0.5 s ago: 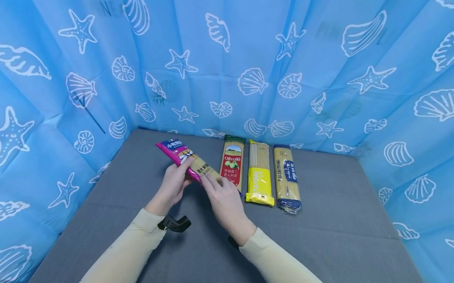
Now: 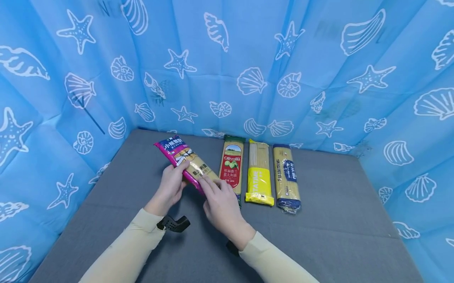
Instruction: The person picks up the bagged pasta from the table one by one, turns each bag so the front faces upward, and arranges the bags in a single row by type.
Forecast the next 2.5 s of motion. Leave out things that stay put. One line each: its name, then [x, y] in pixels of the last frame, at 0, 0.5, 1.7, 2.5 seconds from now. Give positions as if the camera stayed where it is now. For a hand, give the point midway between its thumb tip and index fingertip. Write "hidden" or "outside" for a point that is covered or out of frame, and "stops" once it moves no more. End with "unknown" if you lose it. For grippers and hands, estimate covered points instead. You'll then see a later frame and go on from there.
purple spaghetti bag: [192, 166] [193, 172] [200, 176] [201, 165]
left hand: [191, 160] [189, 158] [197, 176] [196, 177]
right hand: [205, 189] [210, 187] [212, 185] [208, 179]

